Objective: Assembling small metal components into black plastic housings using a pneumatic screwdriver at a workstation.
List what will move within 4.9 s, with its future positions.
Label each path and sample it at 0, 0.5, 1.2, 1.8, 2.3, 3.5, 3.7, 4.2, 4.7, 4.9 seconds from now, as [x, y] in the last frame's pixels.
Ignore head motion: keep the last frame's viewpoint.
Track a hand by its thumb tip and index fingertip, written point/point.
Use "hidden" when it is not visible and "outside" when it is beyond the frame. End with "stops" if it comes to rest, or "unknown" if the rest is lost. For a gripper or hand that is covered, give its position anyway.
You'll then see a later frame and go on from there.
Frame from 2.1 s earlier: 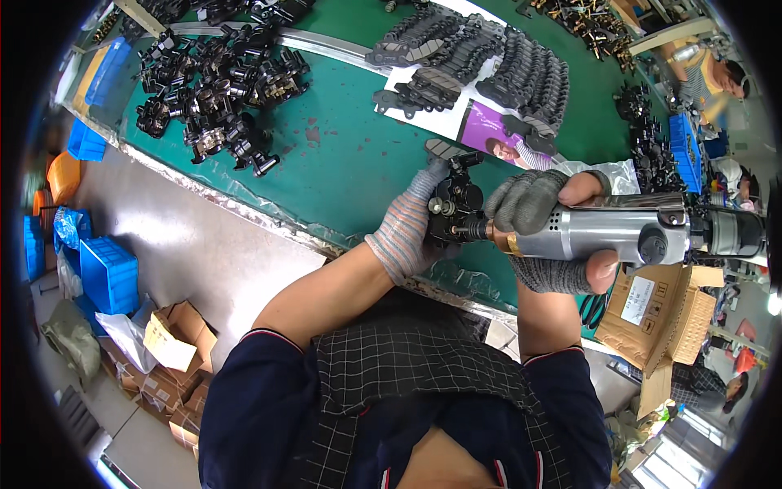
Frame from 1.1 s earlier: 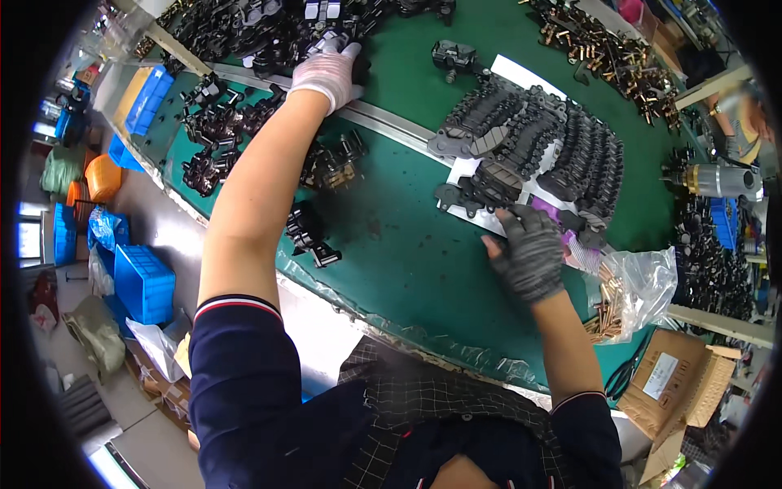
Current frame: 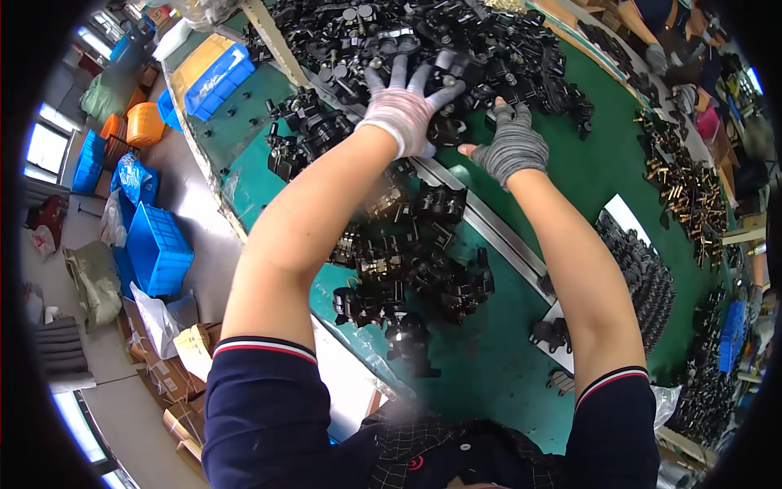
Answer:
heap of black caliper housings: [422, 55] [466, 52] [403, 5] [379, 13] [455, 46] stops
black caliper housing: hidden hidden hidden [301, 96] [302, 79] hidden hidden hidden hidden hidden
black caliper housing: hidden hidden hidden [338, 143] [338, 143] [336, 140] [331, 113] [293, 26] hidden hidden
black caliper housing: hidden hidden hidden [290, 152] [290, 152] [290, 152] [290, 152] [290, 152] [297, 151] [274, 136]
right hand: [461, 150]/[503, 98] [442, 157]/[488, 91] [384, 55]/[427, 13] [418, 50]/[438, 21] [436, 73]/[443, 54] [518, 149]/[552, 113] [540, 275]/[569, 238] [485, 337]/[494, 306] [464, 304]/[472, 273] [495, 357]/[511, 331]

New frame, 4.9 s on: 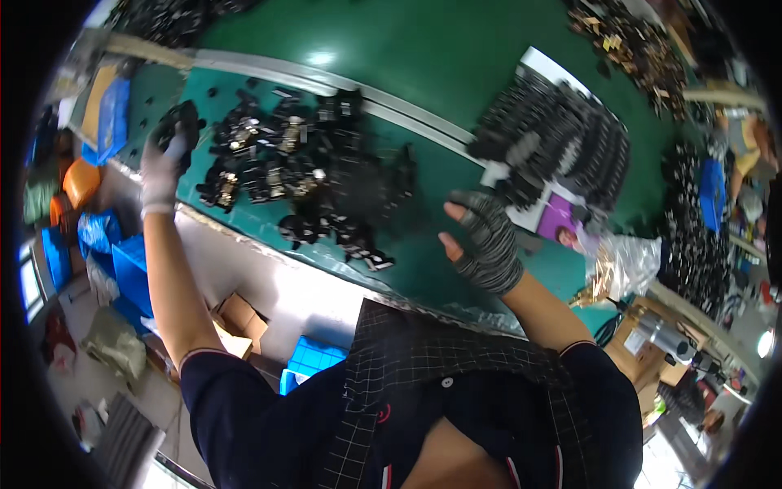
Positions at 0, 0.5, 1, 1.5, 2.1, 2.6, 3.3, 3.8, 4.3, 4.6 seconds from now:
black caliper housing: [180, 130] [498, 253] [485, 246] [420, 219] [482, 187] [508, 270] [479, 251] outside hidden hidden
black caliper housing: hidden hidden hidden hidden hidden hidden hidden hidden [319, 86] [515, 215]
dark grey brake pad: hidden [511, 232] [529, 253] [528, 252] [528, 254] [529, 249] [534, 241] [526, 265] [521, 249] [598, 252]
left hand: [186, 131]/[179, 116] [484, 260]/[480, 229] [472, 224]/[487, 203] [408, 239]/[423, 147] [476, 212]/[476, 137] [463, 243]/[515, 209] [483, 257]/[468, 221] outside [301, 93]/[317, 61] [459, 191]/[493, 169]
right hand: [442, 236]/[445, 209] [520, 248]/[529, 227] [523, 263]/[522, 245] [524, 257]/[540, 251] [524, 257]/[541, 252] [524, 256]/[541, 249] [525, 247]/[544, 241] [523, 265]/[526, 253] [517, 254]/[528, 239] [585, 258]/[598, 246]

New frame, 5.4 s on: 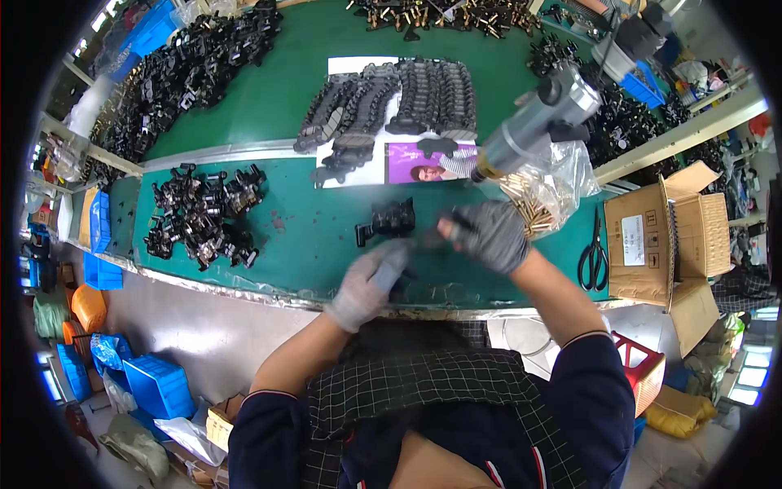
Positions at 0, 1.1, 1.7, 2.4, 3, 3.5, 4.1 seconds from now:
black caliper housing: [390, 221] [390, 221] [390, 221] [390, 221] [429, 169] [429, 237] [382, 219]
dark grey brake pad: [435, 237] [468, 247] [423, 258] [416, 216] hidden hidden hidden
dark grey brake pad: [401, 279] hidden [404, 261] [416, 213] hidden hidden hidden
left hand: [410, 258]/[415, 246] [393, 244]/[384, 216] [404, 254]/[402, 233] [393, 224]/[391, 207] [411, 212]/[425, 180] [423, 256]/[418, 221] [377, 195]/[408, 197]
right hand: [447, 220]/[461, 216] [470, 257]/[474, 239] [435, 264]/[438, 243] [431, 238]/[439, 220] [463, 209]/[468, 201] [483, 208]/[485, 196] [436, 216]/[440, 204]

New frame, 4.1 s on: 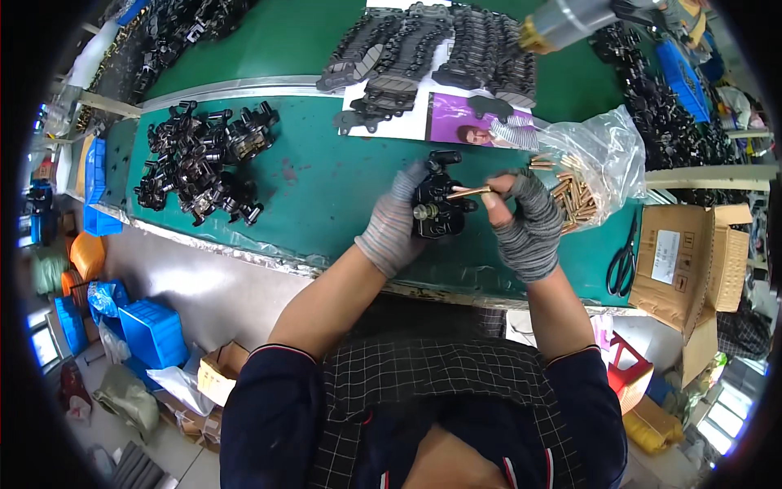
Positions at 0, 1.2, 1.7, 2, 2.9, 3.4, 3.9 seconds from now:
silver pneumatic screwdriver: [574, 18] [574, 18] [547, 98] [547, 147] [591, 222] [654, 122] [536, 30]
black caliper housing: [440, 205] [445, 209] [411, 188] [411, 205] [439, 213] [315, 104] outside
brass-coloured threaded pin: [469, 192] [460, 202] [419, 174] [421, 189] hidden hidden hidden
brass-coloured threaded pin: hidden hidden [427, 212] [427, 230] [446, 233] hidden hidden
left hand: [415, 158]/[448, 163] [425, 169]/[452, 174] [392, 145]/[433, 154] [393, 154]/[437, 168] [420, 163]/[456, 179] [286, 54]/[331, 65] outside
right hand: [486, 196]/[494, 183] [448, 263]/[434, 238] [542, 80]/[486, 23] [520, 164]/[465, 69] [570, 280]/[534, 180] [672, 130]/[626, 41] [546, 35]/[553, 22]

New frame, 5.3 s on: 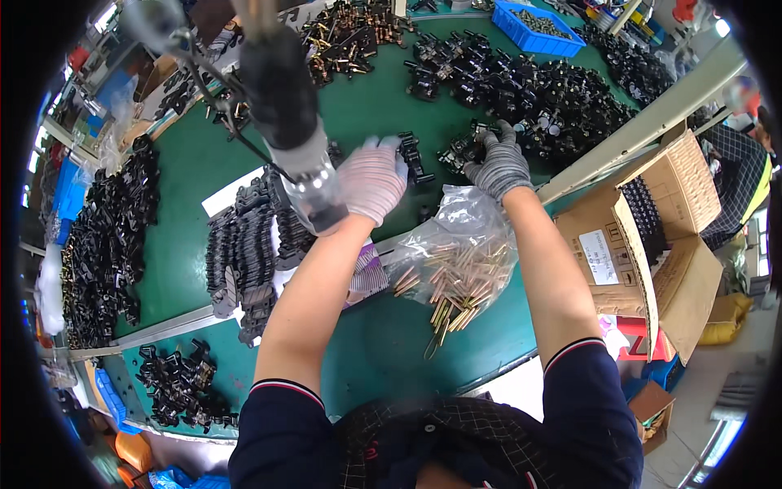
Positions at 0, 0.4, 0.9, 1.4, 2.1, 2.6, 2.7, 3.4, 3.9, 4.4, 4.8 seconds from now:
black caliper housing: [411, 159] [411, 163] [261, 362] [212, 316] [203, 336] stops
black caliper housing: [462, 154] [466, 155] [476, 145] [413, 237] [307, 387] [244, 379] [233, 390] stops
black caliper housing: [486, 134] [491, 133] [493, 137] [446, 234] [346, 410] [319, 412] stops
dark grey brake pad: [334, 266] [334, 266] [334, 266] [334, 266] [334, 266] [343, 258] [347, 259] [369, 284] [370, 271] [353, 312] [309, 333]
dark grey brake pad: hidden hidden hidden hidden [226, 295] [226, 295] [226, 295] [226, 295] [226, 290] [226, 281] [303, 369]
left hand: [402, 164]/[393, 142] [399, 166]/[408, 151] [259, 368]/[247, 345] [208, 333]/[189, 310] [301, 391]/[290, 359] [238, 367]/[219, 352] [251, 333]/[240, 314] [342, 245]/[338, 221] [247, 324]/[236, 304] [238, 291]/[227, 282] [299, 382]/[290, 358]
right hand: [465, 168]/[482, 135] [459, 150]/[481, 137] [473, 145]/[481, 131] [485, 130]/[496, 127] [361, 406]/[334, 382] [352, 268]/[348, 241] [352, 267]/[347, 240] [376, 297]/[371, 271] [377, 285]/[375, 262] [361, 315]/[352, 296] [336, 344]/[317, 340]

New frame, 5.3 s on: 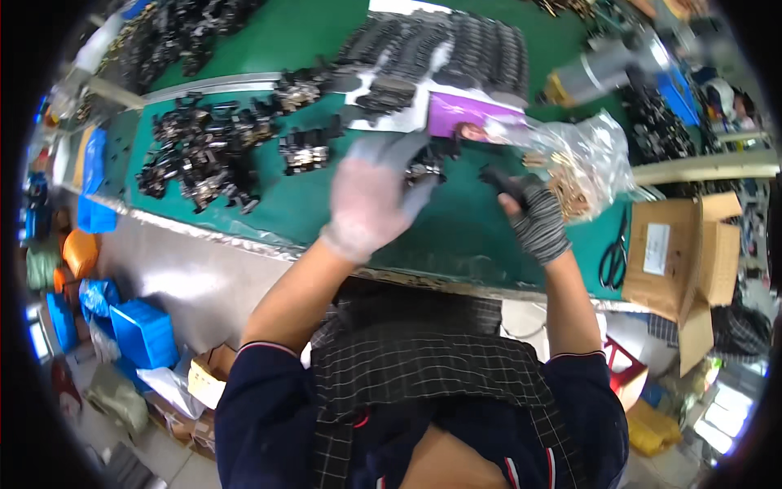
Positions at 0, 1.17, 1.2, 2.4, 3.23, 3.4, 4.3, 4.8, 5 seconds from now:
silver pneumatic screwdriver: [605, 71] [605, 71] [605, 71] [605, 71] [605, 71] [605, 71] [562, 131] [606, 199] [591, 191]
black caliper housing: [424, 164] [430, 157] [427, 155] [445, 195] [436, 177] [432, 179] [439, 192] [460, 200] [454, 196]
dark grey brake pad: [499, 180] [451, 178] [450, 180] hidden hidden hidden hidden hidden hidden
brass-coloured threaded pin: hidden hidden hidden [486, 185] [439, 165] [433, 167] [446, 178] hidden hidden
brass-coloured threaded pin: hidden hidden hidden hidden [442, 194] [439, 203] [446, 218] [464, 222] [459, 218]
left hand: [435, 187]/[426, 138] [419, 197]/[425, 172] [422, 197]/[433, 171] [423, 151]/[455, 167] [412, 136]/[446, 151] [410, 139]/[440, 156] [424, 143]/[463, 169] [439, 153]/[472, 176] [437, 153]/[470, 176]
right hand: [498, 203]/[502, 182] [448, 187]/[448, 167] [444, 187]/[446, 167] [495, 187]/[501, 173] [447, 224]/[457, 195] [601, 148]/[628, 103] [588, 152]/[509, 64] [640, 265]/[570, 133] [621, 254]/[546, 132]

